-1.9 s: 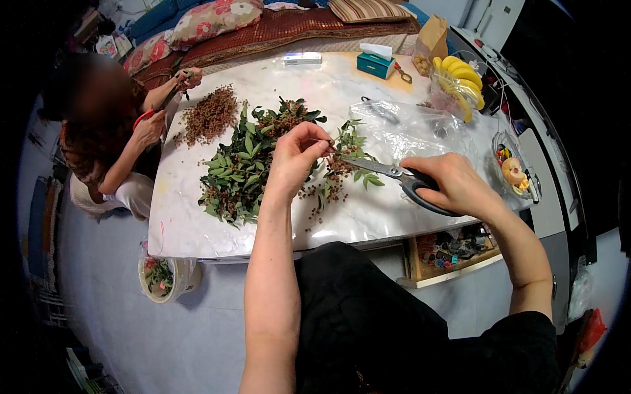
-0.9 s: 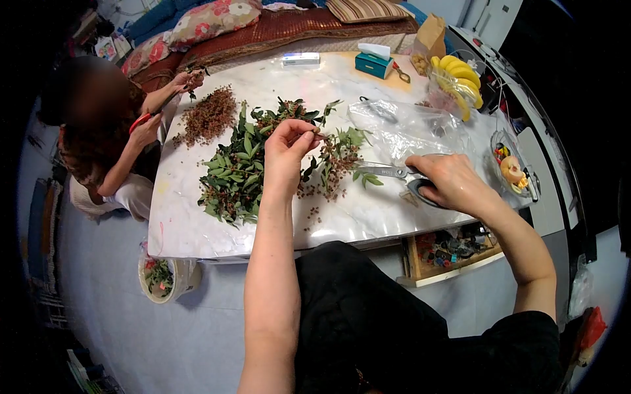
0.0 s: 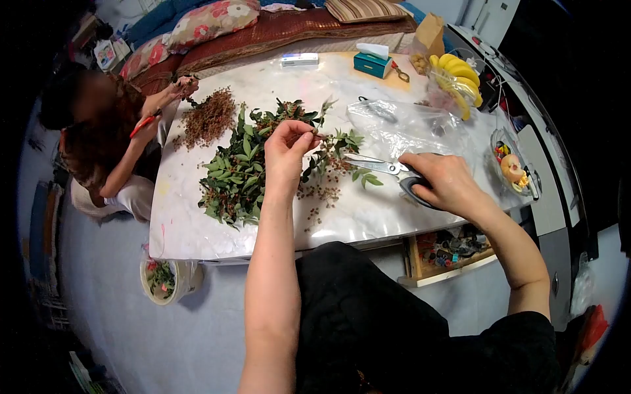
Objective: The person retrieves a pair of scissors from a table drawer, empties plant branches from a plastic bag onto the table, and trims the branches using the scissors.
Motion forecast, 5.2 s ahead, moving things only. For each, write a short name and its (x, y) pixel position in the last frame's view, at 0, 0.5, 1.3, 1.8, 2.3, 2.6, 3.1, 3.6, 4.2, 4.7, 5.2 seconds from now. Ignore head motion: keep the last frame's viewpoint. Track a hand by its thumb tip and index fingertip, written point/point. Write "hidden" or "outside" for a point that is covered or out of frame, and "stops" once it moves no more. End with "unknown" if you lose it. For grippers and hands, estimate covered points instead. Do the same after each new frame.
grey-handled scissors: (394, 168) (387, 172) (390, 171) (389, 175) (384, 169) (378, 166) (380, 164) (376, 162) (381, 168) (391, 188) (402, 189)
leafy peppercorn branch: (323, 144) (327, 141) (318, 145) (316, 142) (318, 142) (318, 142) (319, 143) (319, 144) (328, 150) (302, 133) (139, 261)
left hand: (309, 135)/(310, 129) (300, 127)/(298, 123) (303, 129)/(302, 125) (300, 127)/(300, 123) (309, 131)/(309, 128) (310, 131)/(309, 129) (305, 131)/(305, 130) (309, 133)/(307, 132) (320, 140)/(319, 136) (280, 131)/(281, 124) (130, 266)/(127, 265)
right hand: (417, 184)/(407, 161) (410, 188)/(397, 164) (414, 189)/(400, 165) (403, 194)/(391, 178) (400, 188)/(390, 166) (400, 187)/(393, 160) (401, 184)/(396, 159) (398, 181)/(393, 157) (409, 177)/(403, 166) (405, 205)/(399, 181) (406, 202)/(402, 182)

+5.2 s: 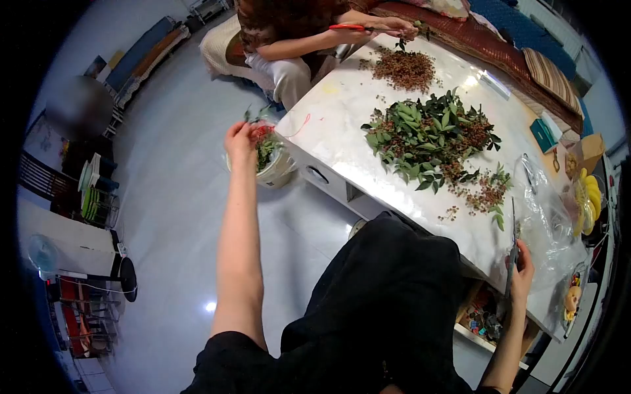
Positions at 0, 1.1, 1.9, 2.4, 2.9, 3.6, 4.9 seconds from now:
grey-handled scissors: (514, 246) (521, 245) (521, 235) (519, 229) (522, 233) stops
peppercorn sprig with light green leaves: (495, 189) (501, 194) (488, 181) (490, 175) (492, 182) (495, 190) (501, 189)
left hand: (248, 123)/(244, 120) (506, 180)/(516, 178) (491, 149)/(497, 147) (496, 154)/(495, 152) (497, 161)/(497, 158) (502, 172)/(502, 168) (505, 169)/(505, 166)
right hand: (510, 258)/(516, 241) (517, 257)/(518, 245) (513, 252)/(519, 234) (518, 248)/(516, 227) (524, 253)/(523, 234) (526, 247)/(519, 248) (520, 249)/(518, 238)

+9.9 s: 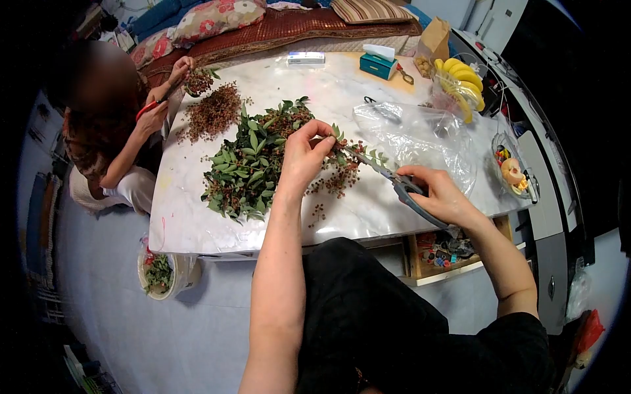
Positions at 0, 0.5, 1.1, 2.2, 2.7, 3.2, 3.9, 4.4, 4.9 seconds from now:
peppercorn sprig with light green leaves: (348, 149) (347, 150) (343, 150) (337, 156) stops
right hand: (406, 194)/(400, 177) (403, 189)/(398, 178) (404, 196)/(396, 192) (400, 190)/(395, 183) (394, 197)/(389, 180) (393, 189)/(393, 192) (393, 195)/(391, 197) (394, 195)/(387, 193) (391, 200)/(386, 186)

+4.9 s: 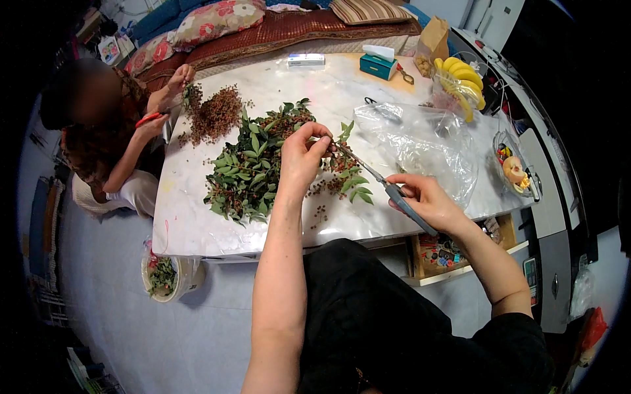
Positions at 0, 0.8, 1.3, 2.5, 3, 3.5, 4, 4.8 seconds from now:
right hand: (392, 200)/(387, 186) (390, 202)/(385, 186) (393, 196)/(390, 202) (394, 203)/(385, 200) (406, 196)/(401, 175) (407, 195)/(401, 172) (411, 195)/(404, 171) (414, 193)/(406, 172)

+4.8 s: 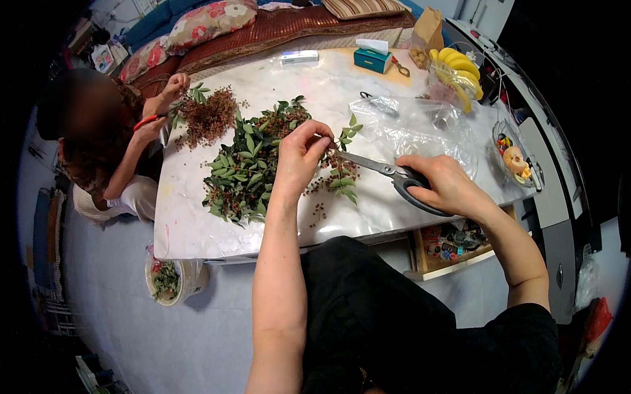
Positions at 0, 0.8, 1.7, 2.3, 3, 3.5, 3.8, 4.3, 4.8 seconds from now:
grey-handled scissors: (390, 171) (387, 167) (398, 156) (392, 156) (388, 160) (398, 163) (395, 168) (386, 177) (388, 177)
peppercorn sprig with light green leaves: (338, 153) (342, 150) (331, 135) (336, 139) (340, 143) (308, 129) (311, 163) (320, 161) (150, 211)
left hand: (327, 140)/(328, 136) (336, 143)/(337, 137) (319, 129)/(321, 125) (326, 132)/(329, 129) (329, 141)/(332, 140) (303, 135)/(305, 122) (336, 185)/(333, 177) (323, 163)/(319, 163) (151, 210)/(150, 199)
right hand: (412, 188)/(403, 167) (413, 182)/(400, 159) (423, 172)/(412, 149) (421, 170)/(406, 148) (409, 172)/(403, 158) (413, 180)/(408, 164) (399, 185)/(399, 169) (394, 194)/(396, 175) (395, 193)/(394, 172)

